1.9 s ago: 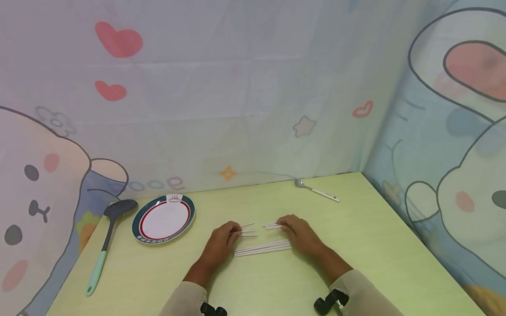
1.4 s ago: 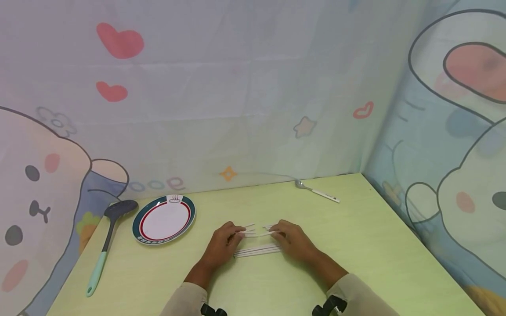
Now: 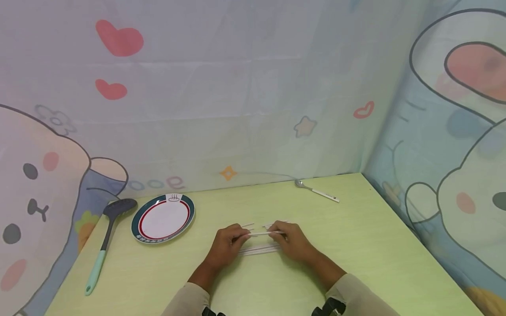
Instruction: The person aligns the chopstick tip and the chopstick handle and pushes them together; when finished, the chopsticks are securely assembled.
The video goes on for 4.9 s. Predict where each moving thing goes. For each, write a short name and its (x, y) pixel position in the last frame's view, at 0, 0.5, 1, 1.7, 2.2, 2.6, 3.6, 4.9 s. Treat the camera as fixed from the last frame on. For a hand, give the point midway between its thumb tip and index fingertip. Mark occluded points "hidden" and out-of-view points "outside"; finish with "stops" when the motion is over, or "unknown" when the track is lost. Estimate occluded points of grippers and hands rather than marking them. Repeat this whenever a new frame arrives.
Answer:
white chopstick tip: (251, 234) (251, 234) (249, 235) (249, 242) (248, 245) stops
white chopstick handle: (274, 233) (274, 232) (274, 233) (274, 237) (274, 242) stops
left hand: (250, 231) (249, 231) (242, 233) (240, 238) (241, 239) (240, 238) (244, 232) (240, 227)
right hand: (267, 229) (267, 228) (277, 227) (279, 230) (278, 232) (278, 232) (274, 224) (274, 221)

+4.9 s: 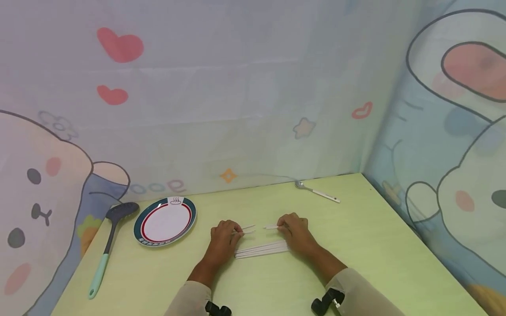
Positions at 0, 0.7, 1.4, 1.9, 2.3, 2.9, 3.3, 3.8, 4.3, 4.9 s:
white chopstick tip: (245, 233) (248, 232) (251, 234) (253, 235) (255, 236) (250, 235) (250, 238) (249, 243) (249, 246) (250, 247)
white chopstick handle: (277, 227) (274, 229) (273, 233) (273, 234) (273, 234) (275, 231) (275, 233) (275, 238) (274, 241) (272, 243)
left hand: (241, 228) (246, 229) (249, 232) (251, 233) (254, 231) (246, 232) (242, 234) (241, 237) (241, 238) (238, 232)
right hand: (275, 222) (269, 226) (267, 228) (266, 230) (266, 230) (274, 226) (279, 227) (280, 230) (280, 230) (280, 226)

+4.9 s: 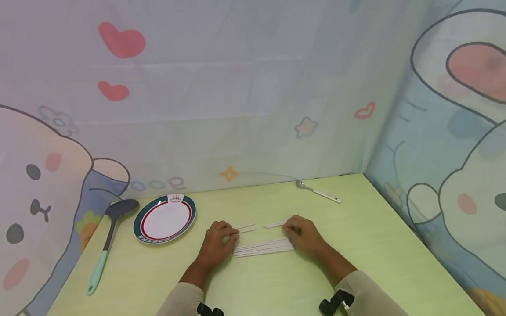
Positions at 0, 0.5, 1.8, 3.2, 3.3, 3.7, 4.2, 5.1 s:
white chopstick handle: (275, 226) (274, 226) (276, 226) (271, 234) stops
left hand: (237, 231) (242, 228) (241, 226) (250, 233) (250, 233) (252, 232) (248, 230) (238, 234)
right hand: (280, 225) (275, 221) (275, 221) (264, 229) (264, 230) (263, 231) (269, 227) (280, 227)

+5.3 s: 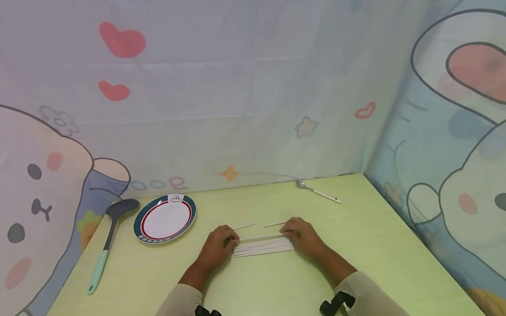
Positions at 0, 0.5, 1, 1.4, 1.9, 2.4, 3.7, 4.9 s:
left hand: (237, 236) (239, 237) (238, 235) (236, 225) (241, 222) (240, 224) (246, 225) (248, 226)
right hand: (279, 228) (281, 228) (280, 226) (280, 217) (273, 218) (273, 220) (266, 224) (265, 225)

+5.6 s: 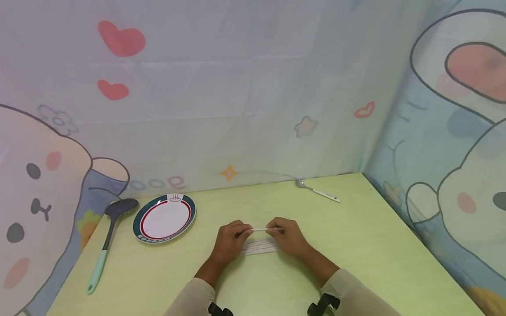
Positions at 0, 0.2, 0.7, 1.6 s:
left hand: (252, 226) (251, 226) (242, 227) (243, 234)
right hand: (264, 226) (264, 224) (275, 222) (277, 226)

